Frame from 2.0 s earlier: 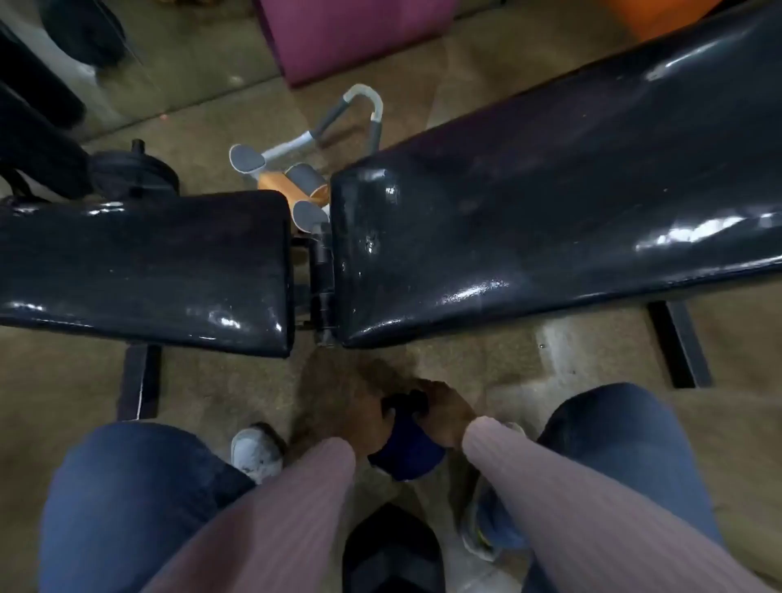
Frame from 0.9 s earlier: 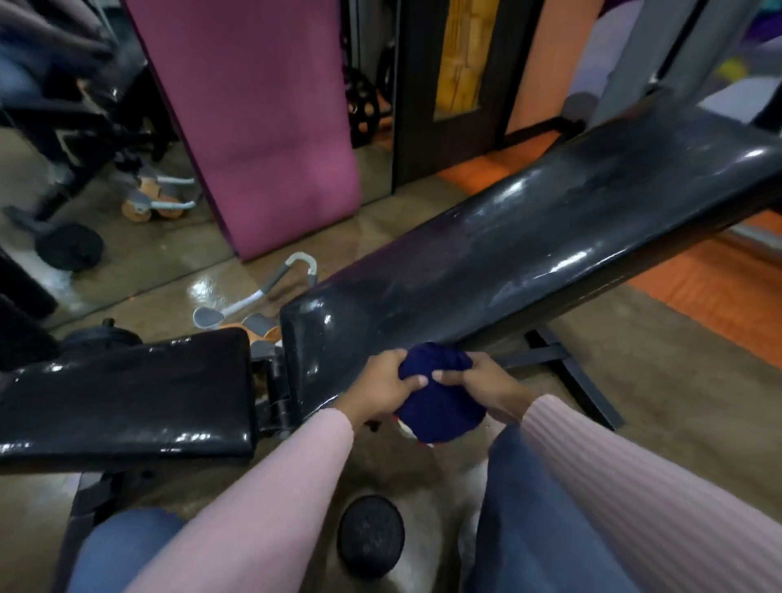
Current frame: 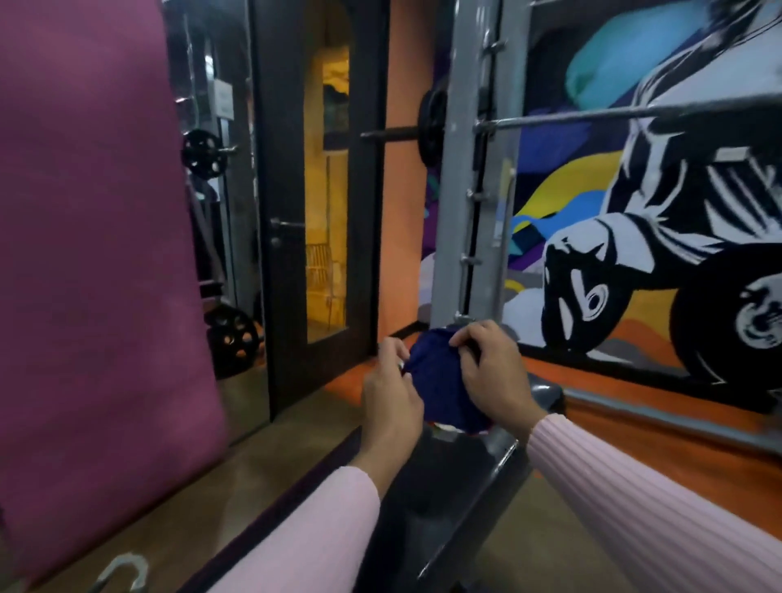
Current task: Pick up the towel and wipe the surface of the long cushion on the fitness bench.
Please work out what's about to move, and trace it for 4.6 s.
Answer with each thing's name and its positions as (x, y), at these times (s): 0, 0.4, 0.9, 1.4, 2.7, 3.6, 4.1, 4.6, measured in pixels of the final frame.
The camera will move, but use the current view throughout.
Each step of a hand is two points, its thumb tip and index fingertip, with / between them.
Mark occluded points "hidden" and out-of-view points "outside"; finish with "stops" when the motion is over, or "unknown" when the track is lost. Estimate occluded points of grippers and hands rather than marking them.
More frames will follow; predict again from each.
round navy blue towel: (444, 379) (517, 390) (515, 401) (516, 419) (501, 396) (499, 384) (492, 382) (482, 376)
left hand: (404, 373)/(414, 361) (493, 380)/(483, 352) (472, 410)/(470, 389) (458, 416)/(457, 395) (455, 418)/(456, 396) stops
right hand: (465, 346)/(451, 348) (524, 363)/(515, 349) (488, 388)/(482, 368) (494, 418)/(491, 390) (471, 394)/(472, 371) (471, 376)/(473, 358) (463, 376)/(465, 357) (455, 369)/(456, 352)

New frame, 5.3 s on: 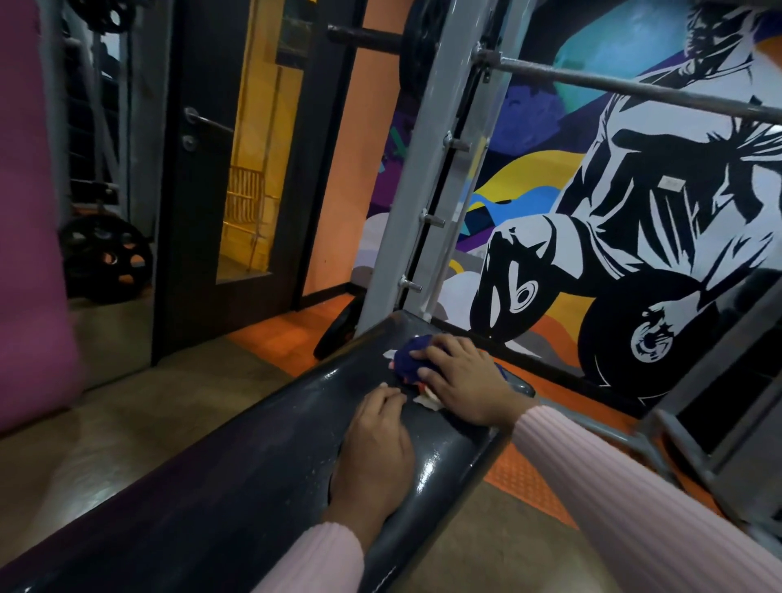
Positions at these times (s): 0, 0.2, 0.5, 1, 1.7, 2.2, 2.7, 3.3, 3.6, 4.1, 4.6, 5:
round navy blue towel: (440, 368) (432, 344) (446, 359) (437, 361) (415, 340) (402, 337) (410, 337) (430, 364) (399, 355) (373, 363) (384, 377) (372, 378)
left hand: (393, 417)/(402, 390) (390, 418)/(403, 390) (387, 417)/(399, 391) (387, 418)/(399, 396) (387, 417)/(401, 398) (384, 424)/(402, 408) (383, 421)/(402, 406) (383, 420)/(404, 405) (377, 419)/(399, 410) (357, 462)/(380, 444) (388, 495)/(381, 432) (368, 523)/(369, 452)
right hand: (421, 366)/(414, 351) (407, 343)/(402, 326) (426, 362)/(415, 341) (416, 365)/(406, 342) (393, 344)/(387, 323) (379, 347)/(372, 327) (385, 343)/(378, 326) (411, 369)/(395, 346) (372, 367)/(362, 342) (348, 372)/(335, 350) (359, 388)/(343, 364) (344, 392)/(329, 366)

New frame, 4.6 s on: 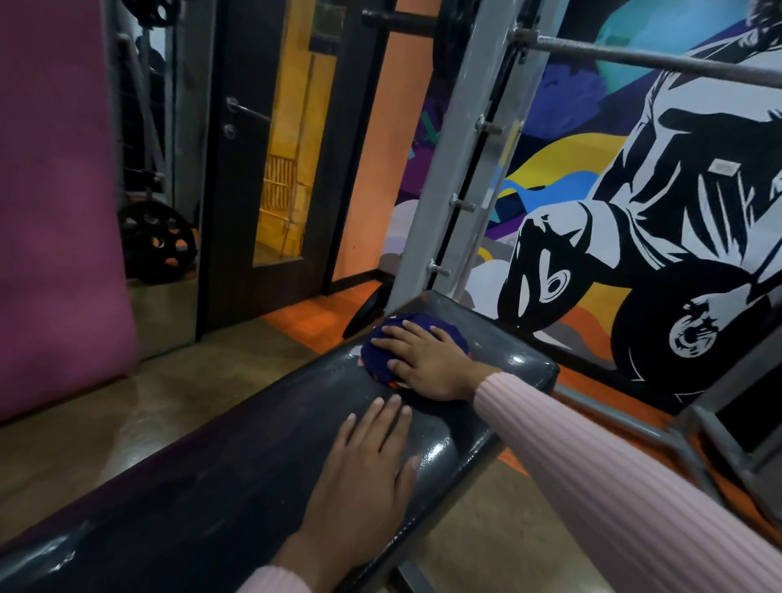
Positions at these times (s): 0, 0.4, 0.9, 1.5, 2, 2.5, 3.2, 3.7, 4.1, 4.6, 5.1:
round navy blue towel: (413, 348) (402, 349) (410, 366) (435, 386) (445, 390) (448, 395) (437, 402) (437, 409) (438, 401) (437, 425) (426, 437)
left hand: (416, 447)/(411, 394) (399, 468)/(400, 410) (393, 468)/(394, 412) (390, 470)/(391, 415) (387, 468)/(388, 416) (386, 472)/(386, 421) (384, 474)/(382, 426) (379, 477)/(382, 427) (376, 479)/(379, 432) (366, 487)/(368, 438) (360, 492)/(365, 439)
right hand: (390, 358)/(375, 336) (377, 361)/(362, 337) (387, 376)/(369, 350) (414, 399)/(393, 370) (423, 400)/(403, 371) (424, 407)/(404, 376) (407, 417)/(397, 379) (410, 424)/(395, 386) (405, 415)/(394, 375) (411, 444)/(395, 402) (398, 454)/(381, 410)

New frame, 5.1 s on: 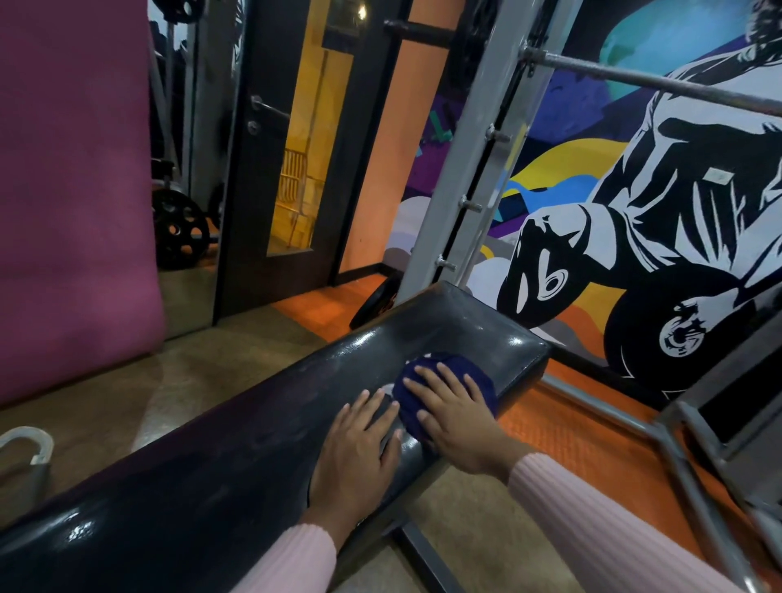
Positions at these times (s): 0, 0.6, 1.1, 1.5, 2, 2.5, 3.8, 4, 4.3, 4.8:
round navy blue towel: (444, 395) (455, 398) (449, 398) (426, 393) (420, 400) (401, 394) (368, 354) (365, 379) (349, 377) (344, 386)
left hand: (396, 429)/(395, 394) (387, 434)/(389, 403) (384, 435)/(387, 407) (384, 435)/(386, 407) (371, 451)/(375, 418) (370, 457)/(375, 427) stops
right hand: (421, 406)/(407, 373) (438, 410)/(420, 378) (430, 408)/(414, 376) (405, 408)/(387, 374) (401, 412)/(383, 379) (379, 407)/(362, 378) (344, 367)/(334, 342) (352, 396)/(329, 376) (330, 393)/(312, 369) (328, 401)/(308, 379)

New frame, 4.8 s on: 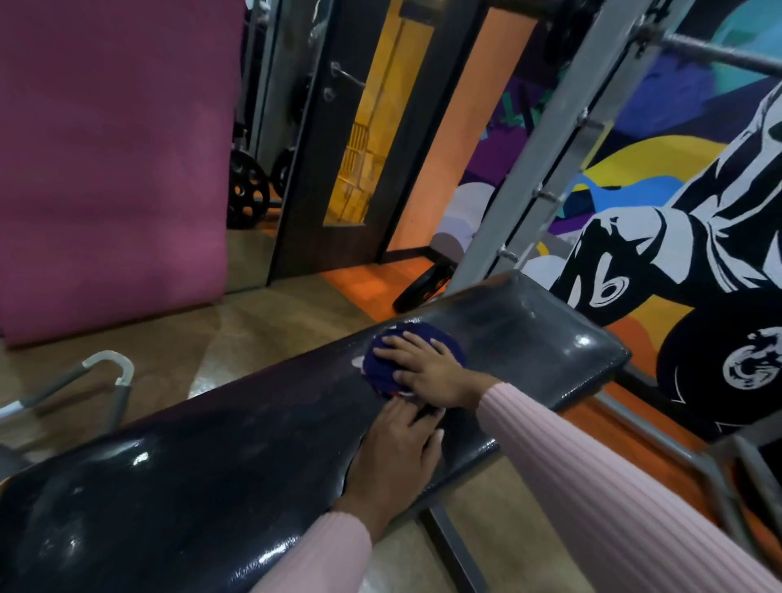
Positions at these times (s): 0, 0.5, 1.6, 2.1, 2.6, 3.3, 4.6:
round navy blue towel: (413, 359) (414, 349) (365, 366) (355, 390) (354, 379) (388, 376) (428, 437)
left hand: (438, 426)/(443, 401) (416, 403)/(415, 379) (399, 371)/(390, 340) (388, 400)/(382, 365) (385, 395)/(384, 359) (422, 386)/(402, 347) (473, 462)/(449, 401)
right hand: (397, 371)/(377, 347) (403, 354)/(383, 331) (464, 367)/(455, 332) (463, 370)/(448, 341) stops

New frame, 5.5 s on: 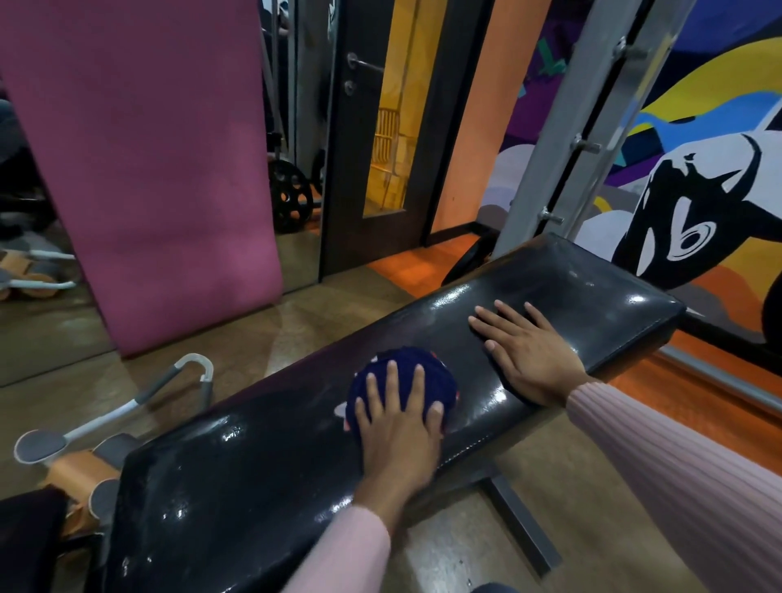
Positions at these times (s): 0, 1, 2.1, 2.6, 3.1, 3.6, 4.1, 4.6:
round navy blue towel: (401, 394) (390, 394) (370, 435) (365, 432) (374, 423) (388, 415) (347, 409) (324, 387)
left hand: (435, 397)/(416, 362) (423, 393)/(401, 360) (414, 437)/(387, 402) (403, 438)/(385, 402) (415, 418)/(390, 381) (429, 412)/(406, 374) (381, 410)/(362, 376) (356, 385)/(337, 357)
right hand: (490, 338)/(472, 313) (491, 338)/(475, 309) (491, 340)/(478, 311) (491, 341)/(478, 313) (485, 347)/(468, 317) (439, 362)/(422, 331) (443, 358)/(426, 327) (445, 360)/(428, 328)

